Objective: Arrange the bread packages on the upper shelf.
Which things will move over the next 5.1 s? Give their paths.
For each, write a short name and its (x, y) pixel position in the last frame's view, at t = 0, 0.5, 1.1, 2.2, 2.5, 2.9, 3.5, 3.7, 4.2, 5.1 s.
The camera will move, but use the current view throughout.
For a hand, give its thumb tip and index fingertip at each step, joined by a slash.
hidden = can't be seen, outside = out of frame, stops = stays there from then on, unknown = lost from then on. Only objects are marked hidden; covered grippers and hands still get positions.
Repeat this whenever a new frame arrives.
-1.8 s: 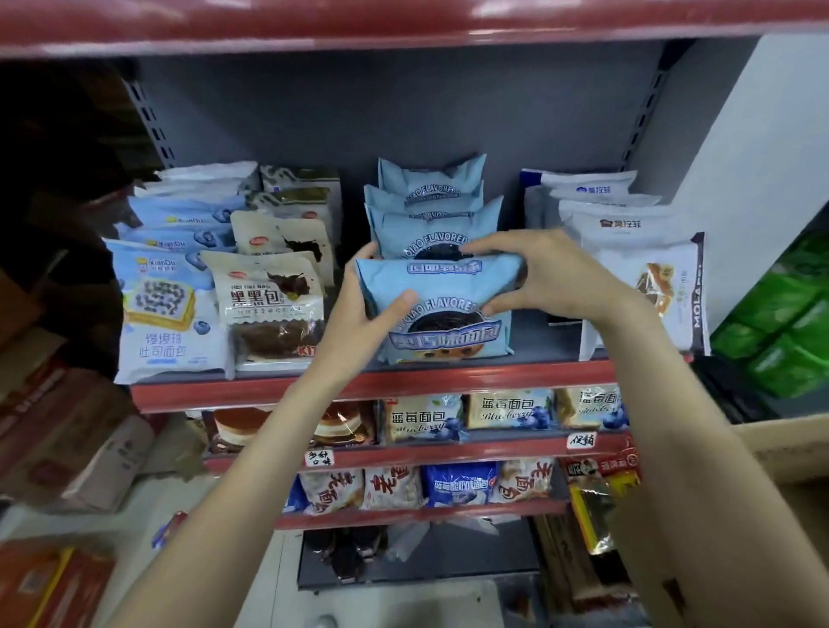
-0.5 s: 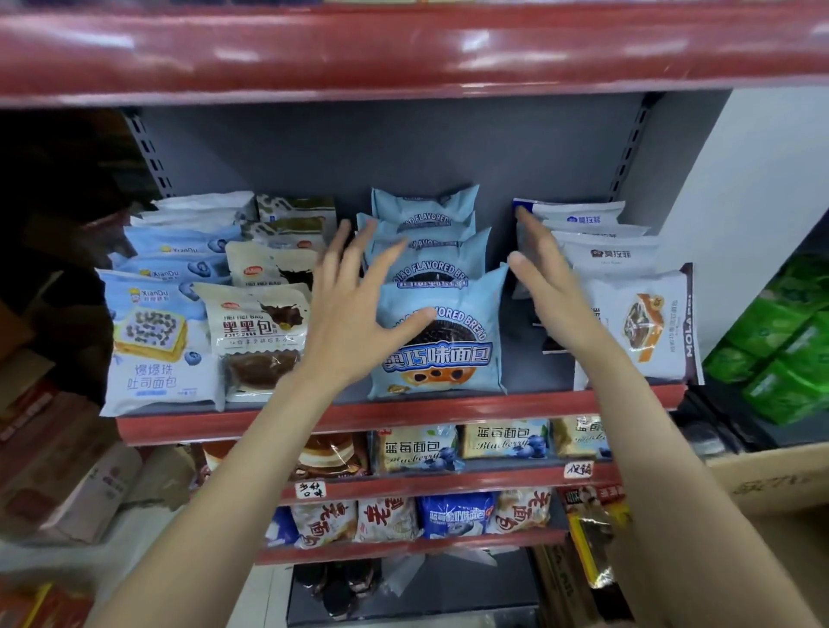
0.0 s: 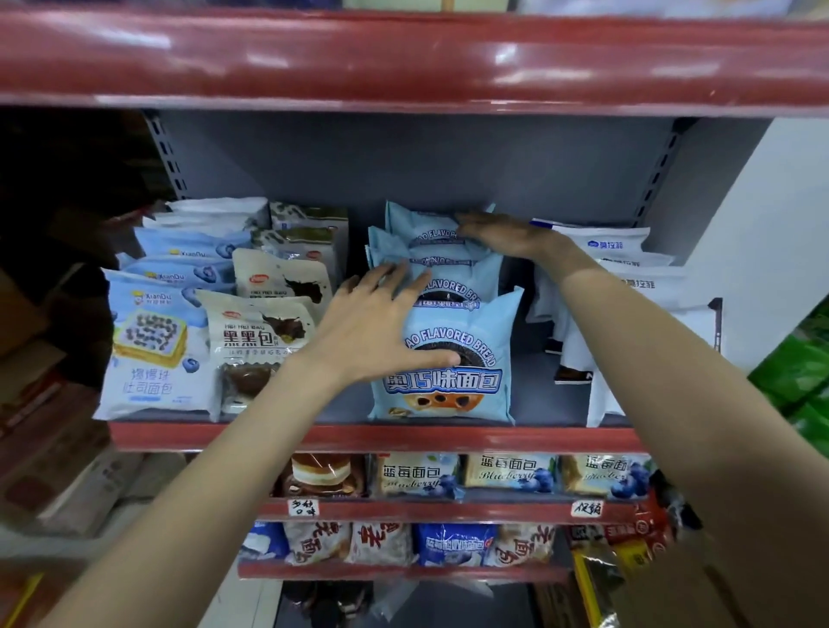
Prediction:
light blue cookie-flavored bread package: (444, 359) (444, 357) (439, 355) (395, 357) stops
white Molafei chocolate toast package: (661, 360) (661, 360) (661, 360) (661, 360) (663, 362) (644, 359) (636, 353) (641, 360) (644, 359) (649, 362)
left hand: (457, 355)/(428, 260) (456, 352)/(431, 267) (453, 352)/(381, 254) (596, 325)/(592, 281) (639, 331)/(595, 272) (654, 382)/(582, 307) (624, 323)/(607, 264) (617, 321)/(579, 256) (639, 284)/(577, 241) (549, 230)/(536, 234)
right hand: (463, 230)/(460, 226) (451, 237)/(446, 220) (449, 392)/(516, 296) (636, 333)/(611, 315) (709, 372)/(738, 336) (672, 383)/(695, 343) (649, 359)/(696, 313) (639, 353)/(709, 287) (646, 333)/(725, 264) (624, 330)/(622, 284)

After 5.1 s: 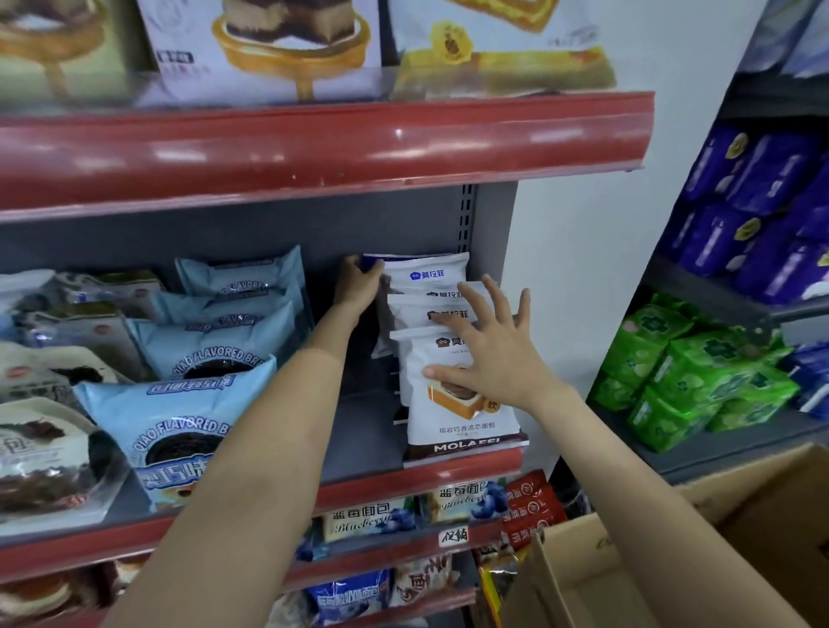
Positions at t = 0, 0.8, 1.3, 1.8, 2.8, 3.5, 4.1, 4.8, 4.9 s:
white Molafei chocolate toast package: (457, 392) (458, 392) (455, 389) (455, 389) (455, 389) (455, 389) (455, 389) (441, 385) (438, 384)
white bread package with brown logo: (434, 320) (434, 320) (434, 320) (434, 320) (434, 320) (434, 320) (434, 320) (417, 307) (417, 308)
white bread package with brown logo: (434, 297) (434, 297) (434, 297) (434, 297) (434, 297) (434, 297) (434, 297) (420, 282) (418, 282)
white bread package with blue logo: (426, 273) (426, 273) (405, 272) (413, 277) (437, 280) (424, 276) (433, 271) (421, 265) (420, 266)
white and blue Molafei blueberry toast package: (382, 262) (368, 259) (351, 274) (368, 292) (376, 297) (387, 241) (416, 257) (418, 246) (417, 247)
left hand: (380, 263)/(374, 267) (333, 246)/(333, 230) (311, 275)/(319, 269) (368, 283)/(351, 256) (362, 316)/(335, 261) (365, 254)/(346, 239) (359, 273)/(378, 267) (393, 304)/(360, 297) (431, 352)/(374, 308)
right hand: (422, 367)/(433, 315) (416, 361)/(437, 321) (404, 275)/(392, 237) (395, 278)/(393, 266) (402, 273)/(412, 245) (416, 278)/(410, 270) (510, 278)/(494, 271) (446, 375)/(468, 305) (442, 400)/(454, 324)

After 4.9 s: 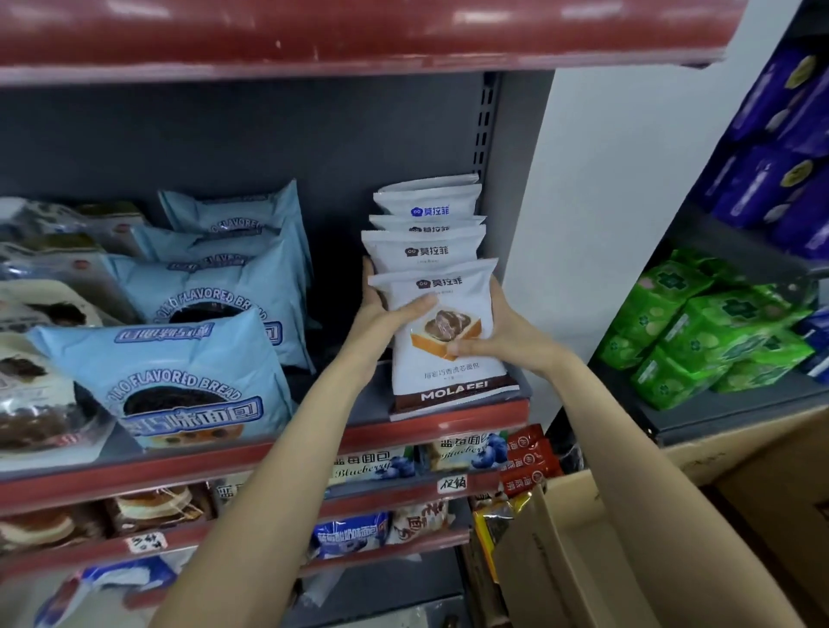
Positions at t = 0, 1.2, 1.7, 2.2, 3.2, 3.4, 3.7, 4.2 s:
white Molafei chocolate toast package: (444, 337) (456, 322) (425, 329) (427, 318) stops
white bread package with brown logo: (426, 225) (430, 230) (403, 227) (410, 224) (408, 226) stops
white bread package with blue logo: (429, 206) (427, 210) (398, 209) (399, 210) (398, 210) stops
white and blue Molafei blueberry toast package: (426, 185) (422, 188) (395, 188) (394, 189) (393, 188) (393, 188) (392, 189) (387, 193)
left hand: (438, 302)/(377, 254) (462, 327)/(390, 226) (429, 335)/(332, 246) (431, 358)/(399, 286) (437, 339)/(353, 268) (445, 361)/(365, 269) (421, 355)/(365, 269) (402, 335)/(357, 282)
right hand: (448, 353)/(464, 274) (439, 215)/(447, 182) (466, 175)/(451, 183) (435, 351)/(455, 262) (432, 327)/(455, 262) (443, 361)/(472, 265) (443, 354)/(470, 266) (449, 326)/(487, 274)

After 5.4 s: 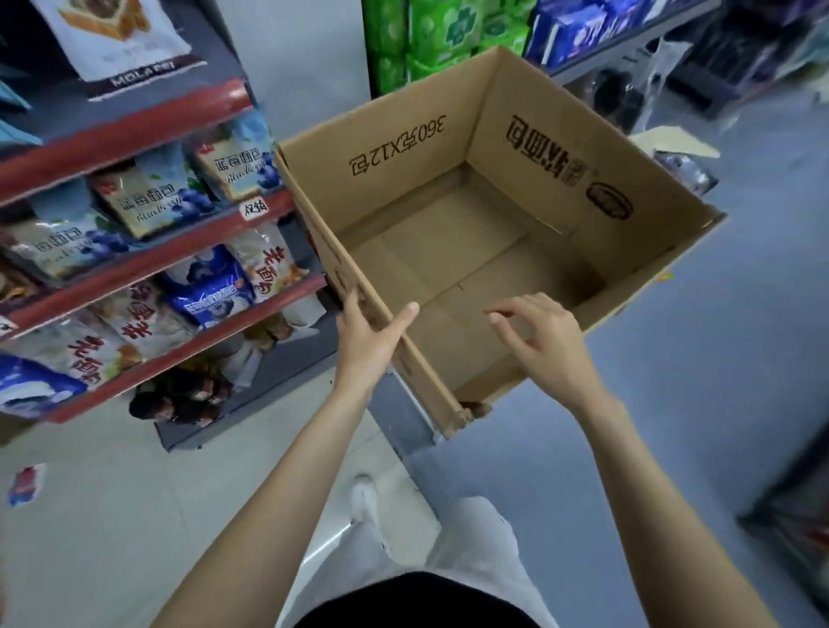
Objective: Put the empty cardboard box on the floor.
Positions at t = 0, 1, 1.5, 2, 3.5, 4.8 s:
empty brown cardboard box: (482, 240) (524, 246) (403, 491) outside outside outside
left hand: (418, 296)/(369, 278) (407, 352)/(381, 341) outside outside outside outside
right hand: (492, 310)/(488, 315) (578, 363)/(587, 347) outside outside outside outside

